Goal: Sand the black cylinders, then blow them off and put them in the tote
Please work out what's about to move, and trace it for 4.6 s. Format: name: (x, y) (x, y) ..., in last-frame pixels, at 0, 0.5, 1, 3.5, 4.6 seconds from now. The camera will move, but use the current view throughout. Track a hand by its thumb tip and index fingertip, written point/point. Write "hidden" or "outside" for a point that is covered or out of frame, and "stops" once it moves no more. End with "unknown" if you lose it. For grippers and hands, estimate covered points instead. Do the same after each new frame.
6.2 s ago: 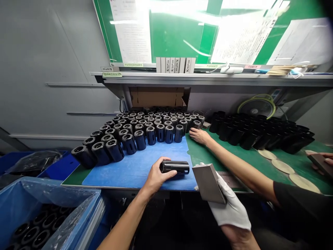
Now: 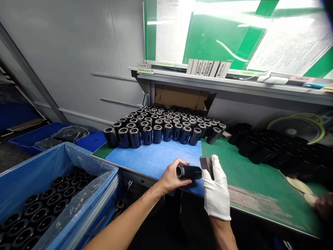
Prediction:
black cylinder: (189, 172) (193, 173) (189, 170) (192, 170) (196, 169)
gray sanding sponge: (207, 167) (187, 180) hidden hidden (226, 175)
left hand: (192, 182)/(188, 165) (192, 177)/(192, 168) (192, 179)/(190, 166) (193, 179)/(192, 164) (198, 178)/(193, 165)
right hand: (207, 171)/(217, 159) (189, 176)/(193, 158) unknown

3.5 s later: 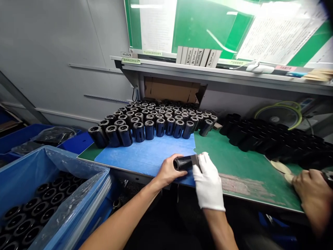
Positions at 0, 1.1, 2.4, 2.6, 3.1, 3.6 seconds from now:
gray sanding sponge: hidden (218, 166) (204, 161) (209, 154) (190, 167) (243, 163)

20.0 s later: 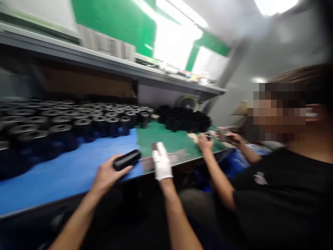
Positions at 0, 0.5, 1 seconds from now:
black cylinder: (127, 160) (122, 164) (122, 167)
left hand: (138, 162)/(134, 154) (125, 170)/(123, 158) (124, 170)/(123, 157)

